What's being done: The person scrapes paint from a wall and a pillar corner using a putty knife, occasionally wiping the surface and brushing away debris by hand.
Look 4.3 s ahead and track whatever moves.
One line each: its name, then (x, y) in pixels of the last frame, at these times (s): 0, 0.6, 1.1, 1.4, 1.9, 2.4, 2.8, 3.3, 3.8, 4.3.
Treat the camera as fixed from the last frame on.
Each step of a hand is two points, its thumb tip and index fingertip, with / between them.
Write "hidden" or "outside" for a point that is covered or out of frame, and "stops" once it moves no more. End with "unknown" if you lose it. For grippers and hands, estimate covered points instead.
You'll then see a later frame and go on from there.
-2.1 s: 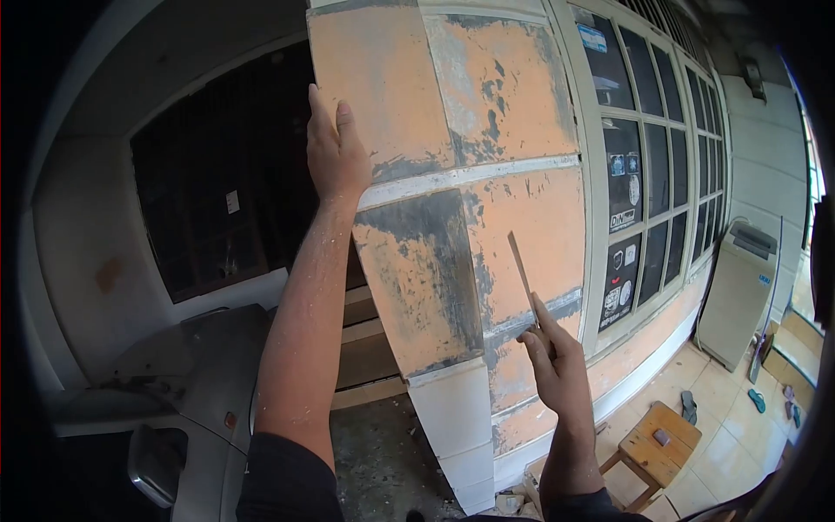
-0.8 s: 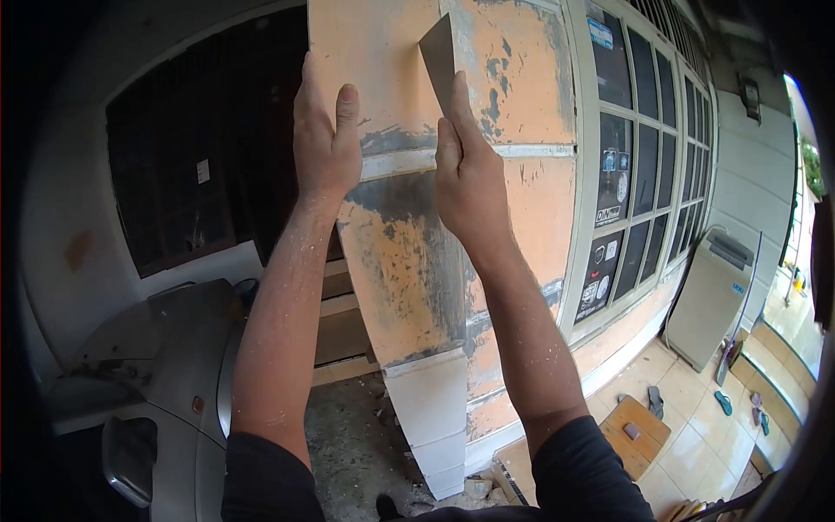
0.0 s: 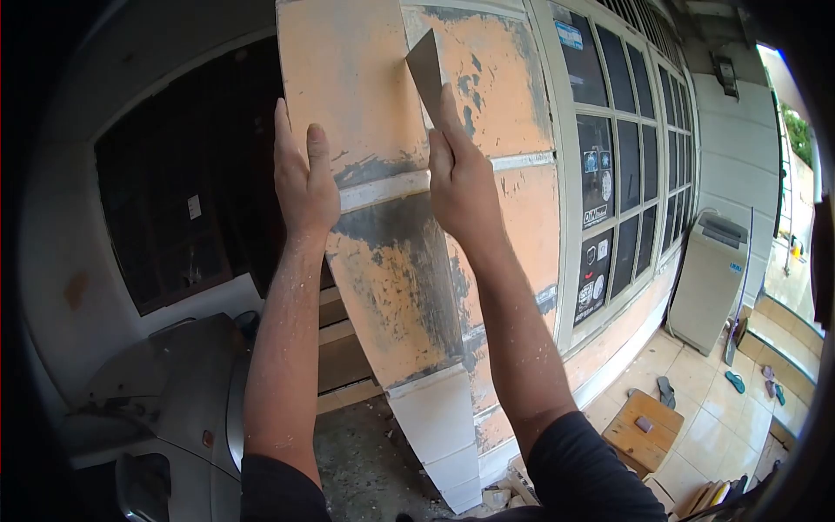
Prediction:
metal putty knife with wooden handle: (434, 108) (423, 60) (428, 99) (421, 101) (412, 80) (414, 80) (441, 259) (395, 250) (343, 218) (303, 79)
left hand: (316, 125)/(283, 99) (307, 127)/(287, 100) (302, 133)/(287, 107) (301, 134)/(285, 107) (308, 137)/(288, 109) (301, 135)/(284, 105) (292, 144)/(264, 117) (293, 175)/(282, 144) (301, 181)/(276, 154) (296, 180)/(275, 154)
right hand: (437, 149)/(450, 100) (424, 91)/(437, 50) (427, 143)/(440, 91) (421, 140)/(435, 89) (414, 120)/(421, 73) (417, 118)/(426, 69) (445, 287)/(449, 254) (402, 289)/(398, 254) (336, 244)/(350, 212) (305, 95)/(323, 144)

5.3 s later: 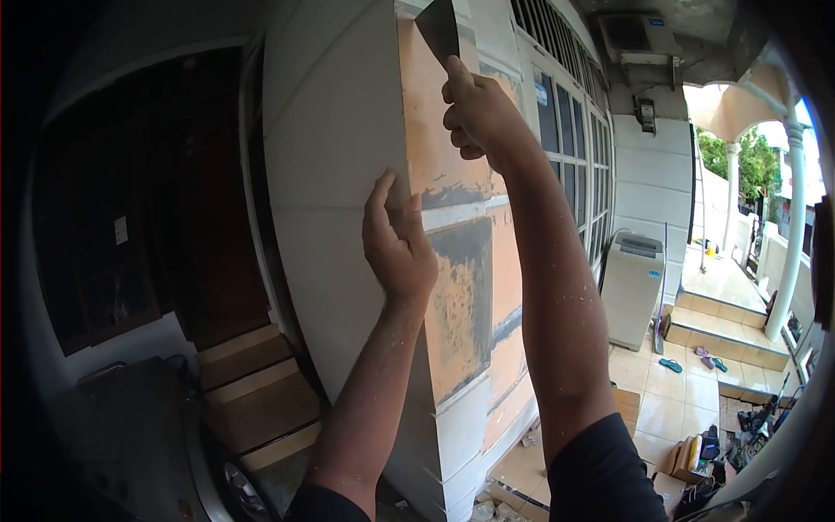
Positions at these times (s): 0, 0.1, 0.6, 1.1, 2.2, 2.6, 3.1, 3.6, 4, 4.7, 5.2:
metal putty knife with wooden handle: (447, 59) (450, 75) (416, 46) (434, 39) (459, 174) (449, 219) (475, 156) (475, 86) (462, 89) (465, 121) (498, 136)
left hand: (411, 199)/(391, 175) (410, 200)/(391, 176) (401, 202)/(394, 177) (401, 201)/(393, 175) (401, 197)/(391, 167) (406, 199)/(391, 172) (407, 199)/(389, 169) (414, 198)/(386, 171) (421, 197)/(387, 170) (425, 183)/(385, 151) (444, 152)/(399, 112)
right hand: (455, 69)/(451, 113) (456, 87)/(454, 132) (418, 61)/(420, 107) (437, 53)/(435, 100) (472, 194)/(456, 239) (462, 236)/(449, 264) (479, 169)/(473, 212) (486, 105)/(472, 155) (473, 108)/(460, 152) (478, 140)/(467, 180) (502, 159)/(494, 186)

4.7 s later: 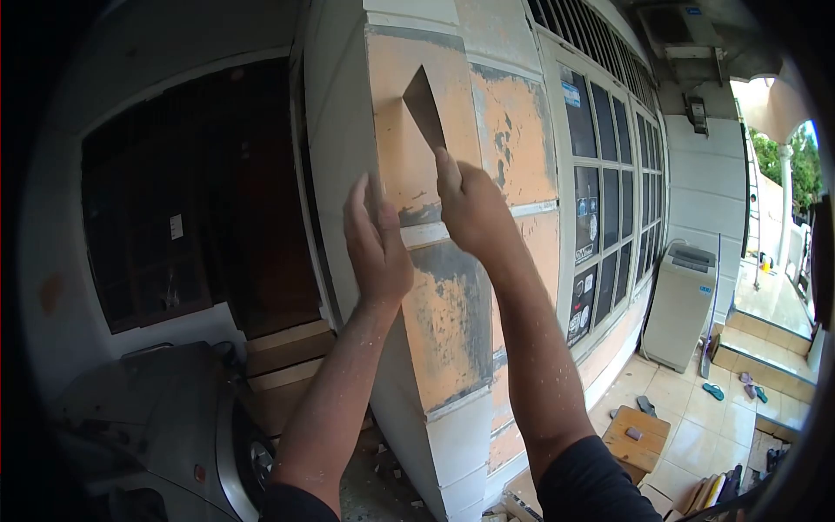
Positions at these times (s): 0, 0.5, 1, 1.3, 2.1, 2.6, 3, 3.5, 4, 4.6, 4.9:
metal putty knife with wooden handle: (434, 137) (483, 147) (463, 155) (456, 194) (464, 154) (484, 120) (487, 150) (495, 176) (495, 228) (492, 186) (488, 185)
left hand: (391, 204)/(363, 174) (409, 172)/(371, 136) (411, 174)/(380, 136) (407, 174)/(376, 138) (407, 173)/(377, 137) (406, 172)/(375, 137) (429, 177)/(402, 130) (440, 187)/(434, 140) (423, 179)/(398, 134) stops
right hand: (444, 156)/(445, 197) (486, 171)/(486, 200) (473, 188)/(464, 222) (469, 236)/(465, 269) (472, 178)/(475, 221) (492, 143)/(488, 182) (497, 167)/(492, 201) (504, 191)/(498, 216) (503, 244)/(495, 263) (501, 197)/(485, 220) (496, 206)/(482, 227)

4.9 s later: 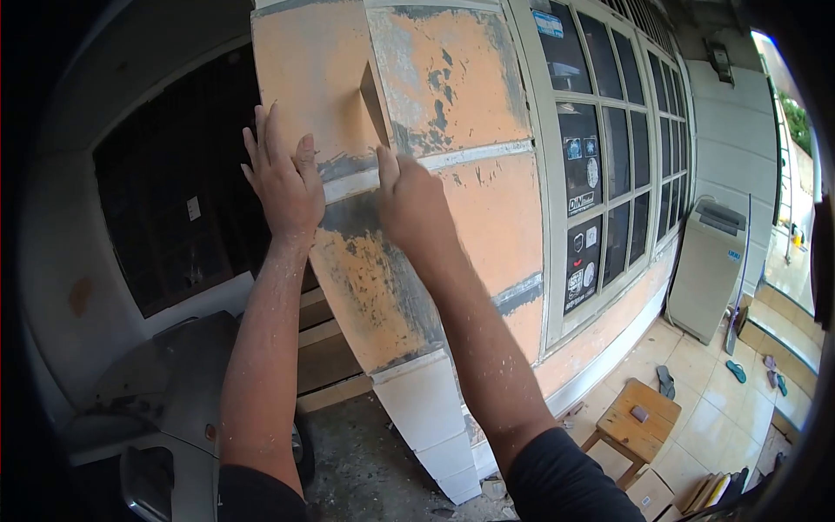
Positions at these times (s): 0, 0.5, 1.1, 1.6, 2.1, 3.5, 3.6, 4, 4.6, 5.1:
metal putty knife with wooden handle: (381, 130) (379, 117) (445, 145) (549, 380) (405, 225) (334, 191) (331, 227) (314, 194) (305, 82) (323, 105)
left hand: (310, 137)/(274, 107) (314, 141)/(284, 109) (284, 135)/(247, 129) (384, 193)/(378, 125) (305, 145)/(260, 117) (250, 165)/(248, 141) (251, 170)/(255, 148) (260, 175)/(268, 152) (273, 173)/(261, 161) (273, 174)/(266, 163)
right hand: (384, 153)/(389, 178) (380, 135)/(387, 158) (450, 172)/(440, 202) (538, 395)/(553, 375) (417, 271)/(421, 223) (347, 218)/(345, 181) (345, 258)/(340, 222) (323, 224)/(324, 198) (303, 115)/(314, 87) (327, 131)/(335, 107)

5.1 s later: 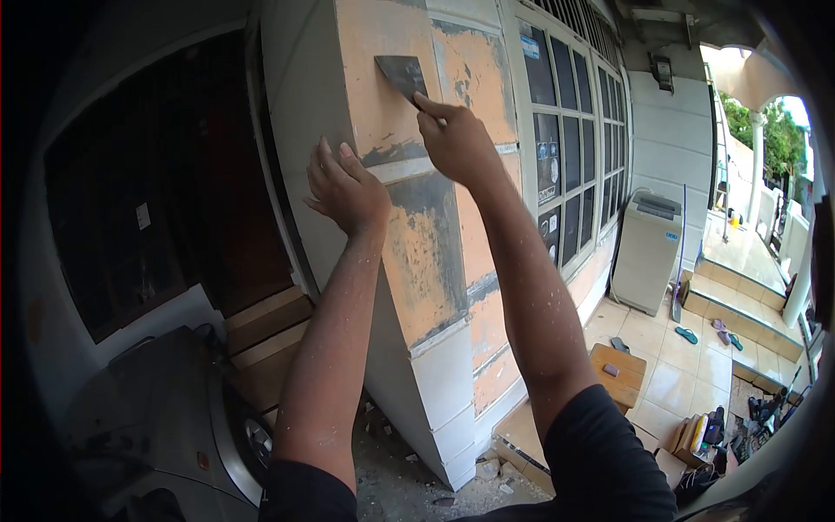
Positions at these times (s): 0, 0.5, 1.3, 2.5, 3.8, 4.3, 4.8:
metal putty knife with wooden handle: (414, 94) (413, 145) (394, 35) (527, 327) (514, 385) (515, 371) (523, 190)
left hand: (345, 148)/(322, 140) (350, 151)/(337, 131) (349, 150)/(344, 136) (450, 103)/(454, 62) (423, 92)/(416, 44) (434, 177)/(447, 134) (407, 124)/(374, 96)
right hand: (422, 117)/(418, 98) (427, 174)/(423, 148) (403, 55)/(399, 47) (528, 349)/(526, 330) (512, 389)/(504, 381) (524, 386)/(520, 368) (545, 217)/(540, 201)

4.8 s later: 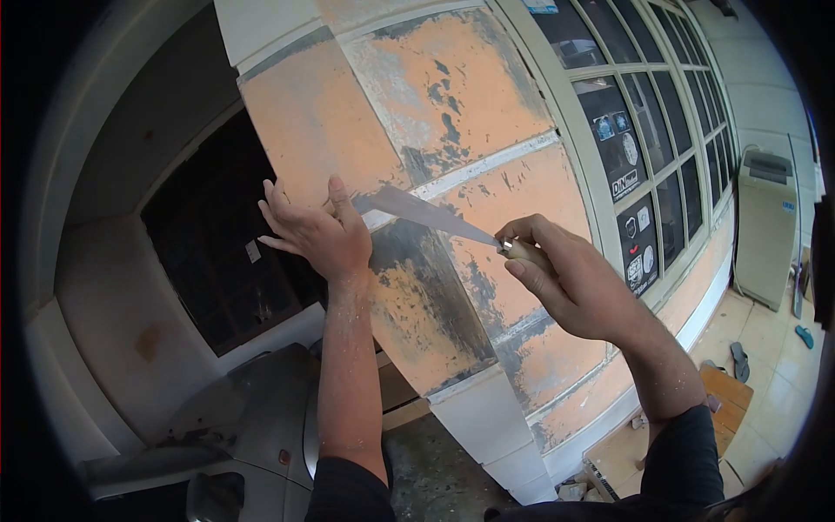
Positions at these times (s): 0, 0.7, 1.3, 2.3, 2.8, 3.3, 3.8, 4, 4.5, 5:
metal putty knife with wooden handle: (472, 234) (397, 188) (393, 166) (385, 170) (506, 259) (472, 252) (457, 224) (462, 231) (386, 193) (386, 191)
left hand: (337, 183)/(279, 179) (285, 193)/(270, 195) (273, 225)/(271, 197) (300, 207)/(303, 187) (325, 195)/(326, 181) (325, 195)/(322, 189) (342, 193)/(336, 189) (338, 195)/(335, 190) (328, 209)/(307, 191) (334, 175)/(313, 156)
right hand: (513, 269)/(514, 240) (423, 223)/(406, 157) (430, 216)/(408, 160) (416, 219)/(399, 163) (482, 300)/(494, 264) (469, 279)/(464, 265) (466, 266)/(457, 239) (467, 265)/(458, 238) (392, 217)/(410, 223) (386, 215)/(409, 222)

